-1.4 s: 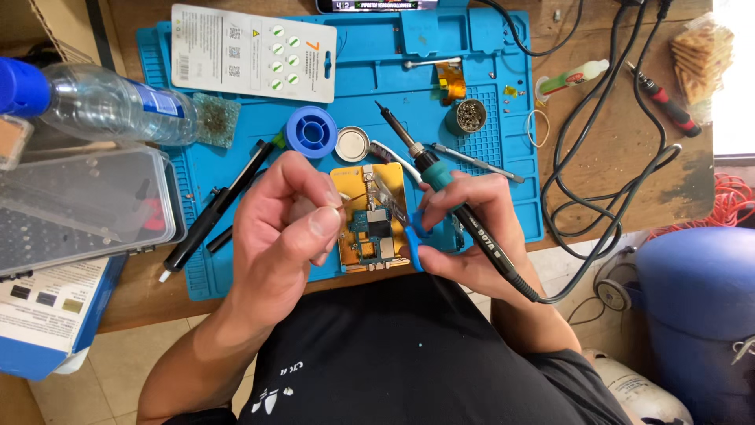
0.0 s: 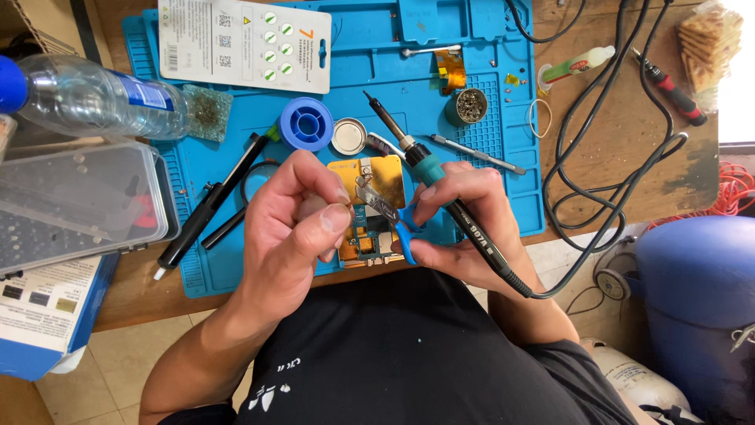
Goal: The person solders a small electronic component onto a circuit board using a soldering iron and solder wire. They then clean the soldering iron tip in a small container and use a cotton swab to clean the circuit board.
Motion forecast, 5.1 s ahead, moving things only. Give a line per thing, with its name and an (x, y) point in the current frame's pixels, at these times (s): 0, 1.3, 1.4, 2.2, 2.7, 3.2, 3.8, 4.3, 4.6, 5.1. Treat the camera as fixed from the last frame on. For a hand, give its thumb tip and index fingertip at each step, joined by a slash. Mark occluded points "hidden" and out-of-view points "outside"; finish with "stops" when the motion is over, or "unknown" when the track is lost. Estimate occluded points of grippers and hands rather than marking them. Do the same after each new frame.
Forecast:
teal and black soldering iron: (433, 175) (545, 126) (545, 136) (475, 157) (454, 170) (458, 167) (459, 164) (528, 165) (502, 150) (497, 155)
blue-handled scissors: (395, 217) (501, 133) (495, 149) (427, 166) (415, 173) (402, 176) (388, 169) (327, 157) (243, 192) (238, 202)
pink and white solder wick spool: (319, 230) (360, 226) (371, 226) (395, 212) (388, 211) (370, 215) (350, 212) (296, 207) (196, 229) (193, 226)
left hand: (343, 210)/(335, 207) (396, 229)/(386, 225) (408, 230)/(399, 228) (436, 202)/(429, 200) (435, 195)/(425, 193) (421, 194)/(406, 192) (402, 190)/(380, 193) (348, 177)/(325, 180) (241, 211)/(224, 213) (216, 185)/(204, 208)
right hand: (410, 247)/(433, 202) (517, 150)/(562, 139) (513, 158)/(561, 158) (445, 181)/(487, 185) (430, 198)/(467, 194) (417, 194)/(470, 194) (447, 209)/(481, 199) (507, 240)/(515, 196) (506, 216)/(508, 175) (508, 218)/(504, 182)

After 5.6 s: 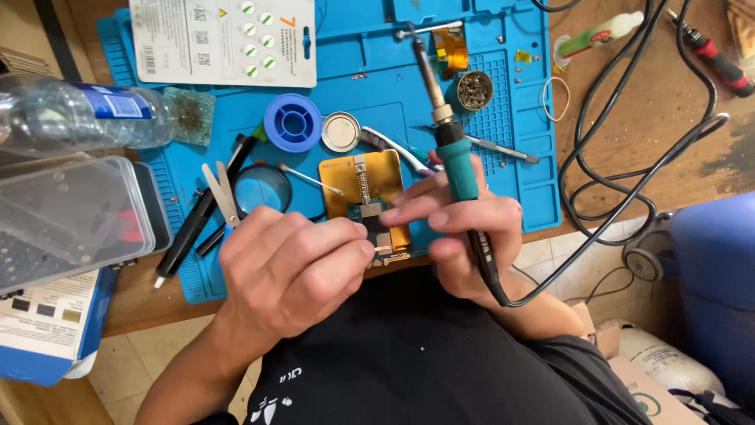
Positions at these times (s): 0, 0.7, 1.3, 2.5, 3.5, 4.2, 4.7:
teal and black soldering iron: (458, 166) (460, 152) (529, 176) (462, 237) (457, 237) stops
pink and white solder wick spool: (242, 250) (349, 266) (360, 246) (361, 230) stops
left hand: (363, 247)/(363, 242) (364, 229)/(363, 234) (365, 217)/(366, 224) (366, 201)/(361, 211) stops
right hand: (446, 254)/(443, 228) (404, 226)/(450, 214) (567, 261)/(544, 181) (454, 249)/(476, 231) (448, 248)/(465, 230) stops

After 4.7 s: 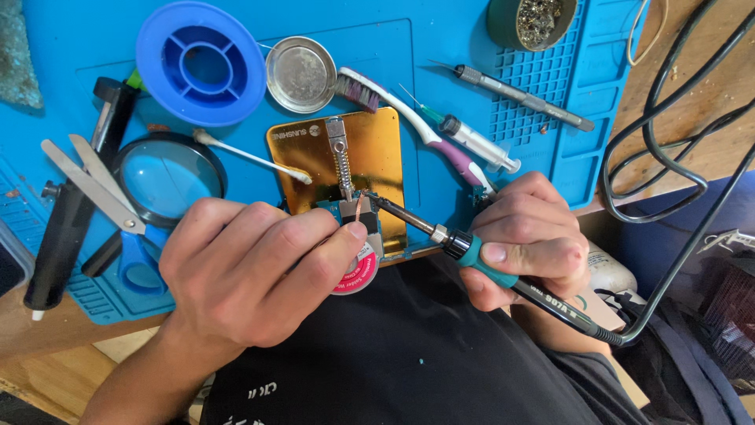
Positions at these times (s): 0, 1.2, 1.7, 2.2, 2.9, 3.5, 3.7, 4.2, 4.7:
pink and white solder wick spool: (352, 266) (360, 263) (361, 260) stops
left hand: (354, 221)/(350, 230) (365, 224)/(365, 228) (369, 226)/(365, 226) (371, 222)/(365, 225) (374, 224)/(366, 225) (374, 221)/(367, 226) (375, 223)/(369, 224) (373, 230)/(372, 226) (372, 235)/(371, 227)

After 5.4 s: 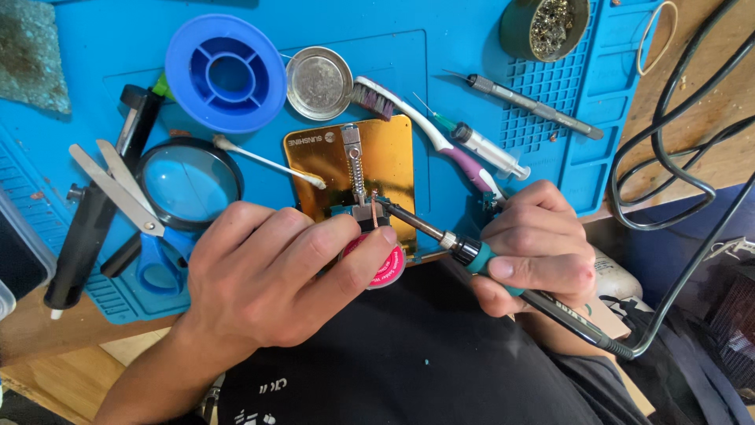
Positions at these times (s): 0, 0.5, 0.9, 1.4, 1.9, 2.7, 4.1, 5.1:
pink and white solder wick spool: (375, 260) (378, 261) (378, 261) (378, 261) (386, 255) (392, 251) stops

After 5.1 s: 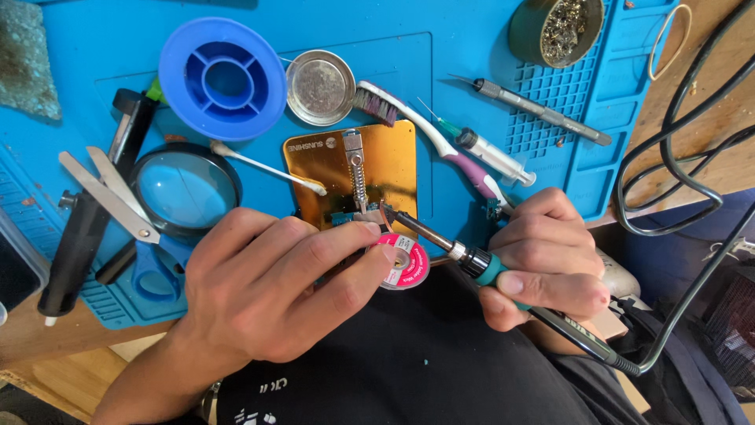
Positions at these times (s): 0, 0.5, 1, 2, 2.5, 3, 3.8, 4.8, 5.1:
teal and black soldering iron: (497, 274) (493, 272) (491, 273) (490, 273) (489, 274) (488, 276) (490, 277) (575, 220) (590, 302)
pink and white solder wick spool: (399, 260) (397, 260) (398, 259) (397, 259) (398, 258) (397, 257) (397, 258) (371, 277) (400, 290)
left hand: (383, 251)/(383, 251) (383, 250)/(381, 252) (383, 253)/(382, 251) (371, 247)/(381, 252) (374, 246)/(382, 251) (374, 250)/(385, 254) (376, 246)/(380, 256) (343, 322)/(316, 288) (369, 333)/(341, 295)
right hand: (489, 294)/(521, 282) (486, 290)/(518, 278) (485, 290)/(518, 280) (483, 290)/(512, 279) (481, 292)/(509, 280) (480, 290)/(509, 281) (485, 296)/(515, 282) (572, 237)/(511, 203) (516, 328)/(582, 333)

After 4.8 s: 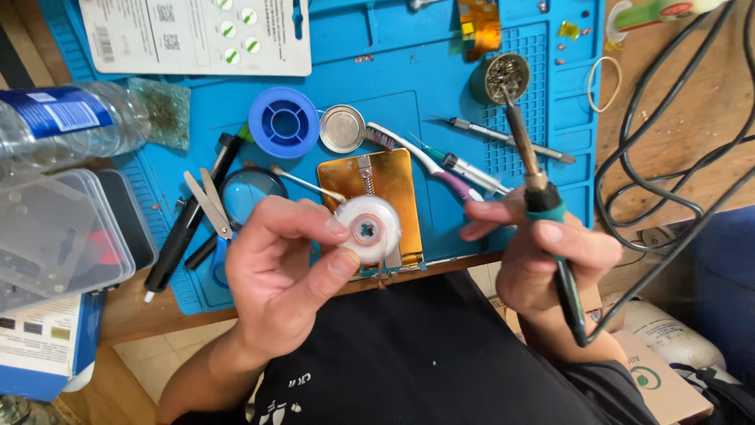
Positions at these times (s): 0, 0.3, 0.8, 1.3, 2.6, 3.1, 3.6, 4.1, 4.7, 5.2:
teal and black soldering iron: (546, 216) (505, 226) (491, 225) (543, 218) (539, 196) (522, 222) (507, 219) (495, 213) stops
pink and white solder wick spool: (367, 229) (386, 236) (375, 239) (346, 251) (382, 245) stops
left hand: (347, 257)/(331, 236) (364, 263)/(346, 240) (372, 265)/(356, 193) (349, 258)/(339, 246) (364, 243)/(377, 236) (367, 241)/(374, 240) (359, 237)/(367, 238) (358, 235)/(368, 237) (358, 234)/(367, 237) (366, 235)/(367, 239)
right hand: (543, 228)/(496, 209) (464, 255)/(499, 244) (443, 260)/(489, 247) (559, 249)/(568, 203) (570, 211)/(561, 187) (551, 229)/(552, 207) (533, 224)/(539, 207) (518, 217)/(526, 204) (512, 221)/(519, 205) (514, 224)/(522, 206)

